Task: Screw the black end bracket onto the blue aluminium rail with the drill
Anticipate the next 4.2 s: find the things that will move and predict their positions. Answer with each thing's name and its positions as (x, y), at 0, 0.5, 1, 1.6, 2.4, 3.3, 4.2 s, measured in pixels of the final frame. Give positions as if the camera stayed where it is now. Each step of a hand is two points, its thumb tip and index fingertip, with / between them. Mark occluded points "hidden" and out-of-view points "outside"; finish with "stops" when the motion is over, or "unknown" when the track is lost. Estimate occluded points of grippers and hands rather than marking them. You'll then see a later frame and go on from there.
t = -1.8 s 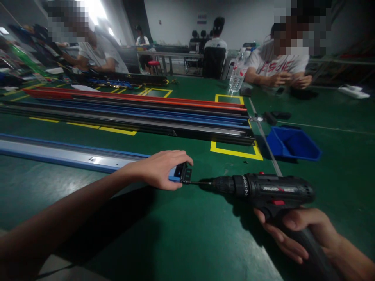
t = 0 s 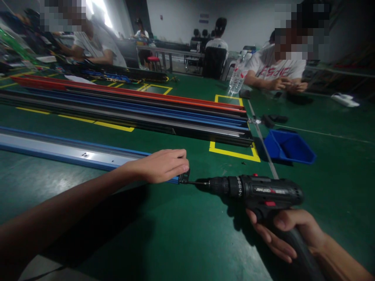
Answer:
right hand: (278, 225)/(254, 222) (266, 216)/(255, 224) (268, 221)/(256, 223) (269, 221)/(254, 220) stops

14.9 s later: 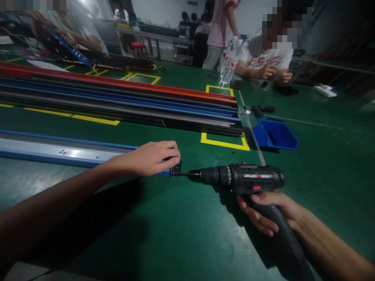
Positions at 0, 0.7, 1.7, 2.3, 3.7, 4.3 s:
right hand: (253, 199)/(244, 207) (253, 196)/(240, 205) (252, 197)/(239, 205) stops

